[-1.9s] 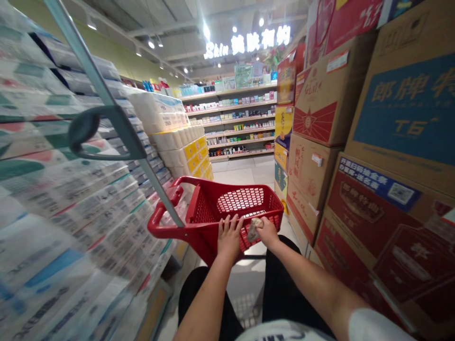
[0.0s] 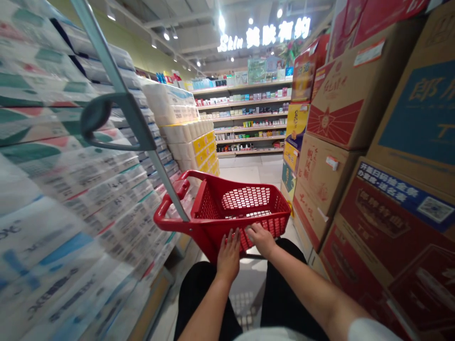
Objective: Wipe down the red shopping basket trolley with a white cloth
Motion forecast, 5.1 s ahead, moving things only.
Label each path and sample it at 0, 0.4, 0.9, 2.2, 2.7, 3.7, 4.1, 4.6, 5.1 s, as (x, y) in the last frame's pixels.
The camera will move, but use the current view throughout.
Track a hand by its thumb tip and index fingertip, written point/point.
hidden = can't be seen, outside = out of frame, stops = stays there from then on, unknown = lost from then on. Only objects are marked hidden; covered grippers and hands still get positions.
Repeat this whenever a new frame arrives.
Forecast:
left hand: (239, 253)/(241, 234) (238, 251)/(236, 232) (237, 253)/(239, 233) (234, 242)/(234, 223) (235, 241)/(234, 223) (237, 239)/(236, 223) (249, 225)/(249, 208) (247, 225)/(249, 211) (246, 227)/(248, 212)
right hand: (251, 236)/(246, 235) (250, 237)/(244, 235) (252, 235)/(244, 232) (252, 225)/(246, 222) (255, 225)/(251, 223) (257, 226)/(252, 222) (257, 225)/(253, 222) (258, 223)/(254, 221) (258, 228)/(254, 226)

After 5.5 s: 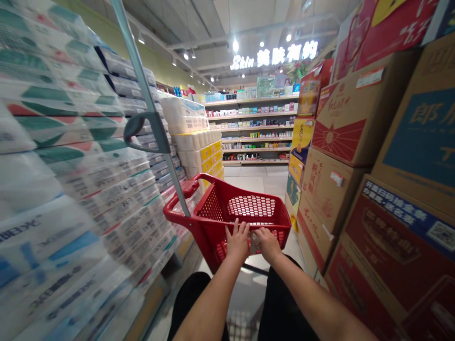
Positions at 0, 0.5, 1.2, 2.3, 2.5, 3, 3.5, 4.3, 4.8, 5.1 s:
white cloth: (255, 242) (254, 240) (249, 247) (248, 249) (249, 248) (250, 248) (249, 247) stops
left hand: (245, 239)/(249, 223) (244, 239)/(248, 222) (238, 242)/(242, 228) (238, 244)/(240, 228) stops
right hand: (259, 236)/(253, 232) (264, 237)/(256, 223) (257, 241)/(250, 229) (250, 244)/(247, 243) (251, 242)/(247, 241) (254, 243)/(250, 242) (253, 240)/(250, 240) stops

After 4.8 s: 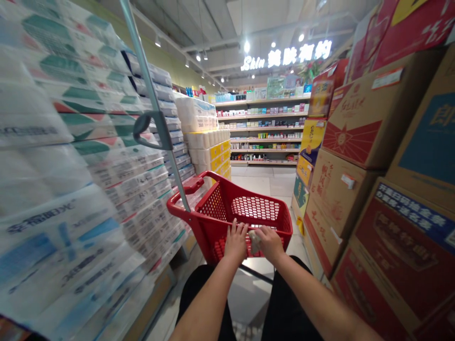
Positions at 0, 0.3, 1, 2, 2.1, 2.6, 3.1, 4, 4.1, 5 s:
white cloth: (255, 242) (255, 240) (258, 239) (259, 235) (257, 238) (260, 232) (259, 235) (253, 240) (254, 239) (258, 242)
left hand: (245, 241)/(247, 224) (244, 241)/(247, 224) (244, 237)/(247, 223) (244, 239)/(249, 224) (245, 240)/(250, 224) (243, 242)/(250, 225) (241, 243)/(249, 227) (236, 240)/(243, 227) (236, 240)/(243, 227) (263, 244)/(267, 231)
right hand: (259, 235)/(256, 236) (261, 234)/(257, 235) (267, 238)/(260, 234) (269, 237)/(261, 228) (265, 241)/(256, 233) (266, 234)/(260, 223) (260, 233)/(259, 228) (258, 242)/(251, 232) (257, 238)/(253, 229) (260, 244)/(256, 231)

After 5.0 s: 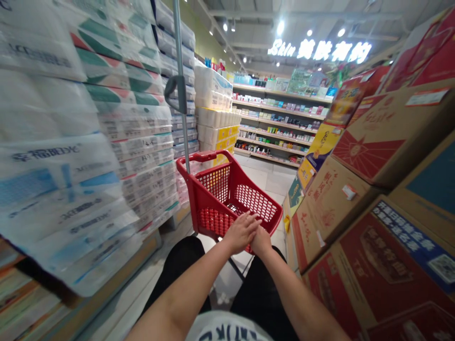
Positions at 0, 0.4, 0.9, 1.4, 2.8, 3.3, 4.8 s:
red shopping basket trolley: (228, 197) (227, 194) (228, 195) (227, 195) (228, 194) (229, 193) (235, 189)
white cloth: (248, 228) (249, 230) (238, 222) hidden hidden hidden hidden
left hand: (252, 230)/(259, 219) (244, 228)/(250, 223) (236, 223)/(239, 213) (230, 218)/(238, 214) (235, 216)/(238, 215) (236, 216)/(244, 213) (253, 211)/(254, 209)
right hand: (249, 230)/(247, 217) (250, 235)/(252, 223) (250, 235)/(249, 223) (250, 236)/(250, 224) (251, 236)/(250, 224) (262, 232)/(260, 223) (270, 223)/(267, 219)

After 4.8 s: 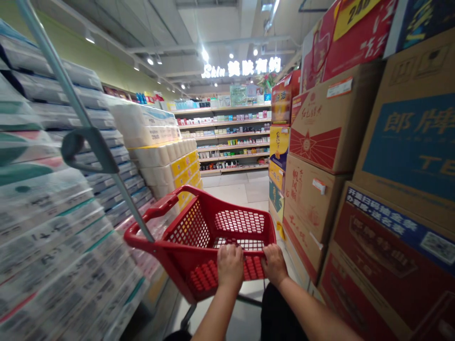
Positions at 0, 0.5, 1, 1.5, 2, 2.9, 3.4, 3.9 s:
left hand: (241, 254)/(241, 249) (228, 256)/(231, 250) (242, 262)/(246, 254) (244, 264)/(248, 254) (241, 265)/(244, 255) (229, 264)/(232, 252) (228, 265)/(233, 252) (235, 269)/(242, 254)
right hand: (265, 255)/(261, 253) (264, 262)/(259, 258) (263, 263)/(259, 259) (261, 265)/(257, 257) (257, 268)/(252, 259) stops

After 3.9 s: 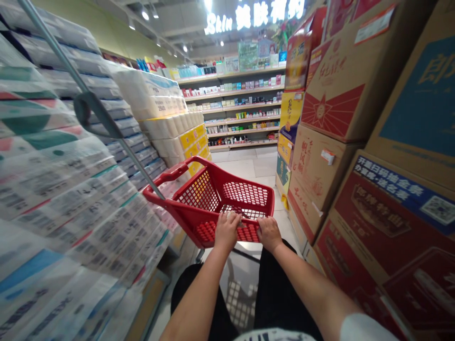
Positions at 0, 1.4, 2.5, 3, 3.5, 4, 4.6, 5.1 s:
red shopping basket trolley: (215, 203) (212, 212) stops
left hand: (238, 225)/(244, 215) (253, 234)/(252, 221) (239, 236)/(240, 226) (234, 237)/(240, 224) (234, 243)/(239, 225) (237, 244)/(238, 227) stops
right hand: (260, 227)/(256, 220) (257, 239)/(253, 226) (249, 244)/(242, 231) (251, 244)/(240, 237) (251, 254)/(240, 251) (251, 256)/(241, 254) (250, 259)/(242, 259) (250, 257)/(241, 255)

